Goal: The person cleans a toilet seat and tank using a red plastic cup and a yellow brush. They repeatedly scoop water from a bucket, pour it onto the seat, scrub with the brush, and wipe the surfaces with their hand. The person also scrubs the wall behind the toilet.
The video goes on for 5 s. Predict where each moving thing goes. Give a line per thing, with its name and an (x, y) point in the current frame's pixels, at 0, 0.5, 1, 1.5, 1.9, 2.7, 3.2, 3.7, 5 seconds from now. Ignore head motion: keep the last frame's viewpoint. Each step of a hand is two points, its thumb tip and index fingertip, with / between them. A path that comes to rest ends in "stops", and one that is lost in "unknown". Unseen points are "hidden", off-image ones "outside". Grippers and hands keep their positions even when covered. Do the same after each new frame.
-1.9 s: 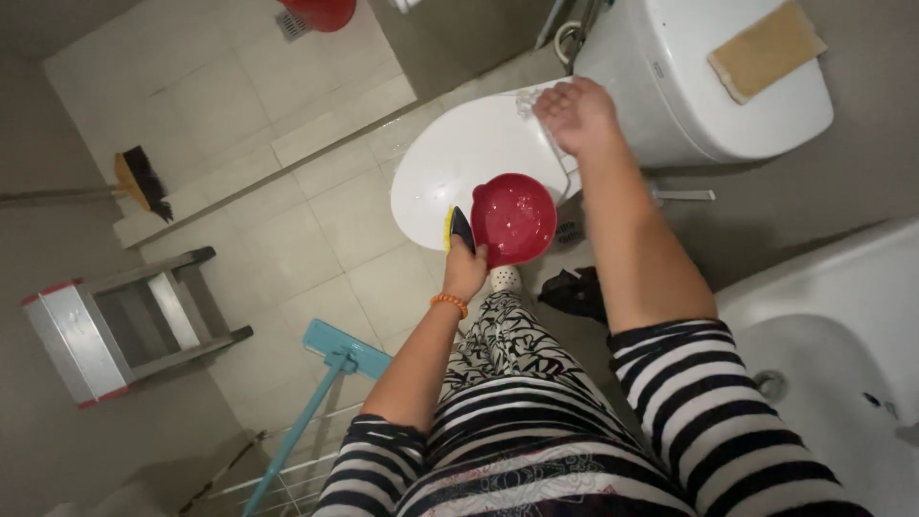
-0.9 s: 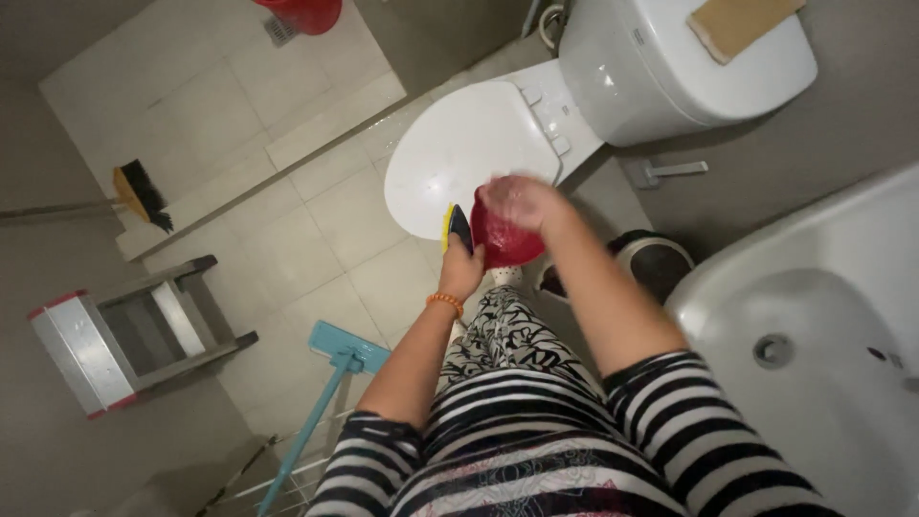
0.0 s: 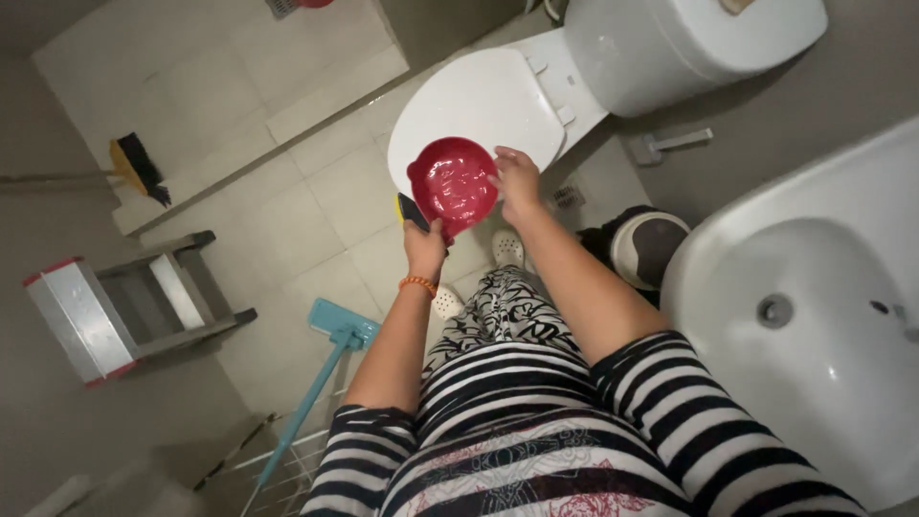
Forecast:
red plastic water dipper: (454, 182) (402, 182) (268, 209) (236, 183) (269, 154) (400, 180) (529, 119) (481, 128) (411, 167)
black scrub brush with yellow bristles: (411, 213) (370, 226) (279, 261) (252, 238) (270, 209) (348, 201) (447, 177) (439, 171) (354, 205)
left hand: (439, 219)/(428, 225) (397, 227)/(390, 232) (307, 243)/(311, 248) (277, 215)/(277, 227) (289, 199)/(300, 211) (368, 207)/(371, 211) (460, 196)/(463, 194) (454, 188)/(453, 187) (378, 218)/(374, 208)
right hand: (501, 159)/(495, 148) (423, 218)/(417, 199) (320, 255)/(328, 246) (277, 220)/(287, 213) (301, 204)/(315, 197) (413, 230)/(416, 226) (549, 155)/(539, 165) (500, 177)/(491, 182) (427, 222)/(431, 210)

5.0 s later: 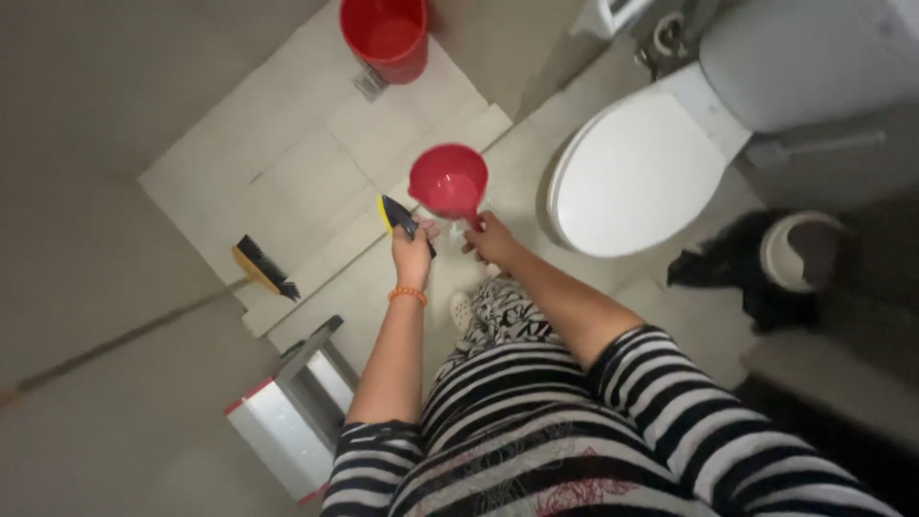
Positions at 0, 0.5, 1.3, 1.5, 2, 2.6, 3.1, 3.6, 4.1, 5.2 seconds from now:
red plastic water dipper: (449, 181) (424, 166) (390, 160) (404, 167) (398, 127) (429, 84) (430, 25) outside outside (447, 163)
black scrub brush with yellow bristles: (399, 218) (373, 187) (326, 164) (336, 163) (311, 126) (299, 91) (337, 30) outside outside (400, 102)
left hand: (420, 231)/(418, 222) (397, 199)/(395, 193) (339, 181)/(341, 173) (351, 180)/(352, 173) (327, 145)/(332, 140) (319, 109)/(321, 95) (353, 65)/(343, 48) (361, 11)/outside (367, 0)/outside (399, 120)/(408, 105)
right hand: (464, 232)/(470, 223) (447, 193)/(443, 208) (391, 208)/(390, 221) (402, 214)/(399, 227) (411, 180)/(409, 186) (442, 126)/(438, 142) (432, 105)/(438, 94) (439, 2)/(447, 5) outside (418, 225)/(414, 219)

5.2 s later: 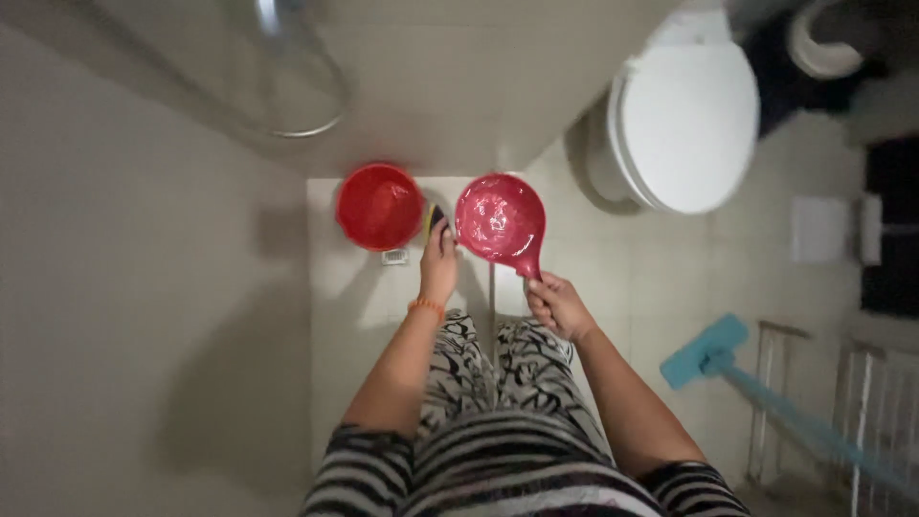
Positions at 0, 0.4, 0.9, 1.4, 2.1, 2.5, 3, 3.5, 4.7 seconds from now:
red plastic water dipper: (501, 220) (569, 247) (637, 254) (565, 189) (600, 115) (645, 20) outside outside outside
black scrub brush with yellow bristles: (435, 223) (518, 280) (607, 337) (535, 273) (534, 137) (559, 34) outside outside outside
left hand: (445, 232)/(442, 219) (546, 267)/(532, 247) (620, 284)/(623, 267) (548, 223)/(557, 205) (566, 135)/(540, 118) (569, 51)/(566, 26) (571, 31)/outside (609, 38)/(620, 19) outside
right hand: (531, 281)/(524, 281) (598, 338)/(589, 332) (662, 368)/(656, 361) (577, 298)/(579, 282) (616, 183)/(626, 164) (673, 76)/(673, 61) (671, 38)/(666, 29) (637, 21)/outside outside

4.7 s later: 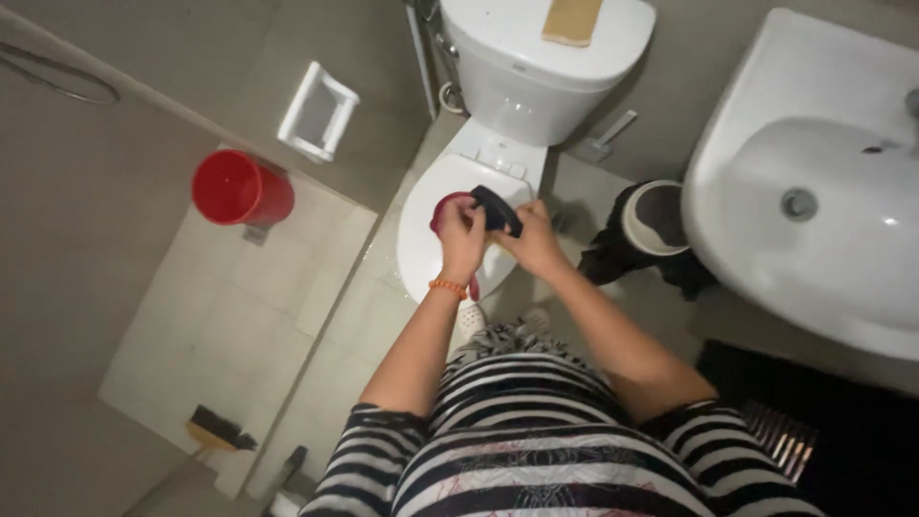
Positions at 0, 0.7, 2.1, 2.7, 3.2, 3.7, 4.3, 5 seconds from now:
black scrub brush with yellow bristles: (495, 211) (410, 212) (390, 257) (414, 231) (428, 211) (441, 211) (424, 220) (411, 227)
tan sponge cloth: (572, 19) (572, 19) (439, 235) (447, 152) (494, 175) (518, 196) (470, 168) (482, 211)
left hand: (484, 211)/(475, 201) (425, 219)/(425, 232) (400, 261)/(398, 267) (423, 238)/(422, 244) (439, 221)/(435, 226) (451, 218)/(447, 221) (437, 229)/(429, 229) (423, 234)/(415, 235)
right hand: (500, 235)/(516, 224) (541, 81)/(540, 54) (443, 246)/(430, 238) (444, 157)/(443, 149) (501, 181)/(499, 180) (515, 201)/(513, 193) (471, 174)/(469, 168) (496, 221)/(484, 217)

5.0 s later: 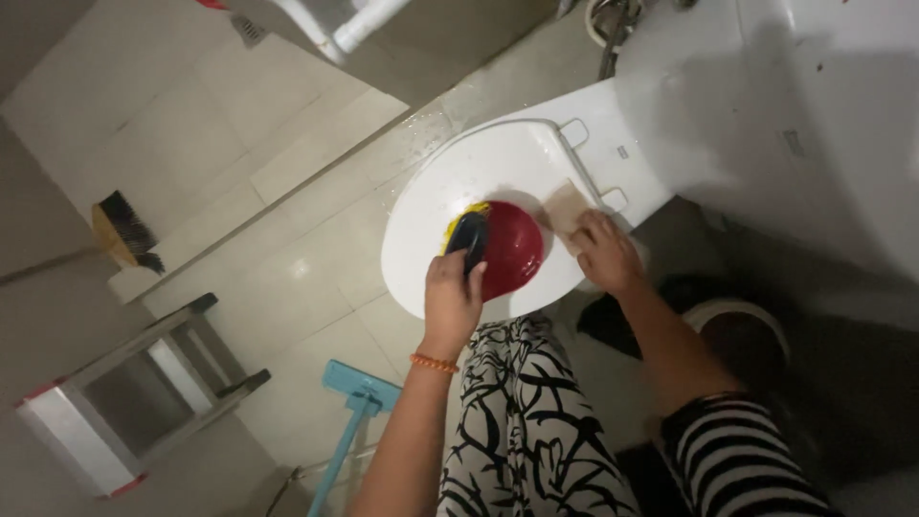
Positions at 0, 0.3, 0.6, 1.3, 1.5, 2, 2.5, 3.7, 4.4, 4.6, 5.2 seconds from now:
black scrub brush with yellow bristles: (467, 237) (468, 235) (480, 231) (598, 184) (596, 181) (593, 188) (615, 202) (613, 225) (598, 200) (602, 198) (857, 117)
tan sponge cloth: (569, 213) (527, 142) (562, 189) outside outside outside outside hidden outside outside outside
left hand: (481, 264)/(467, 254) (482, 269)/(468, 258) (493, 275)/(474, 257) (673, 287)/(634, 244) (680, 280)/(639, 239) (695, 252)/(661, 224) (721, 277)/(685, 235) (696, 328)/(665, 283) (692, 267)/(657, 230) (698, 268)/(668, 234) outside
right hand: (585, 252)/(571, 235) (538, 181)/(518, 158) (580, 191)/(578, 173) outside (911, 91)/outside outside outside (841, 181)/(807, 118) outside outside outside

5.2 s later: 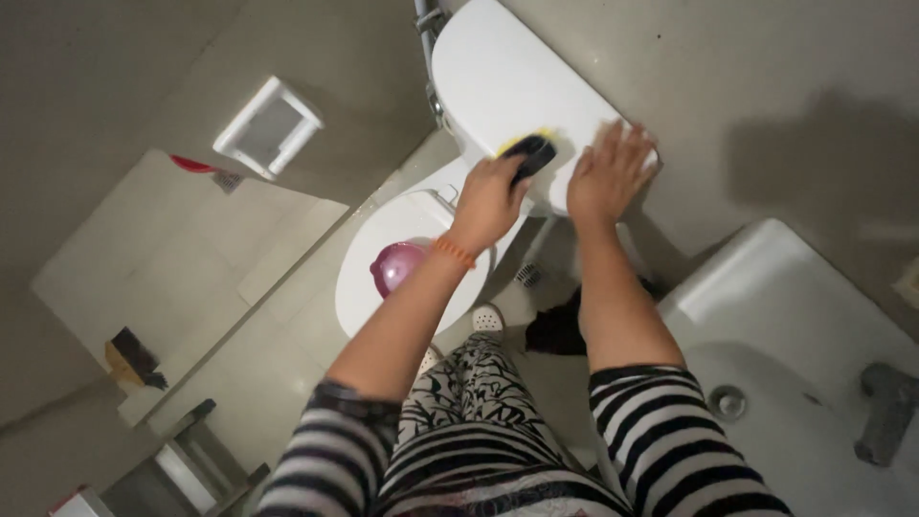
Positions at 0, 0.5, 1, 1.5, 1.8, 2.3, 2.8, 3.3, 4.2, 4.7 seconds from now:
red plastic water dipper: (401, 270) (401, 270) (401, 270) (401, 270) (397, 288) (395, 289) (403, 290) stops
black scrub brush with yellow bristles: (528, 155) (569, 122) (559, 175) stops
tan sponge cloth: (632, 144) (611, 215) (554, 229) (452, 266) (401, 298) (405, 283) (392, 231) hidden hidden hidden
left hand: (525, 181)/(521, 160) (560, 143)/(575, 117) (425, 236)/(411, 203) (378, 306)/(363, 289) (388, 332)/(364, 318) (389, 340)/(384, 317) (388, 301)/(380, 289) (442, 230)/(442, 216) (477, 229)/(482, 222) (508, 191)/(476, 169)
right hand: (584, 152)/(614, 120) (637, 198)/(638, 198) (546, 202)/(548, 212) (444, 268)/(444, 264) (399, 310)/(406, 285) (391, 296)/(395, 286) (402, 241)/(401, 224) (467, 186)/(449, 157) (499, 215)/(478, 184) (515, 248)/(509, 232)

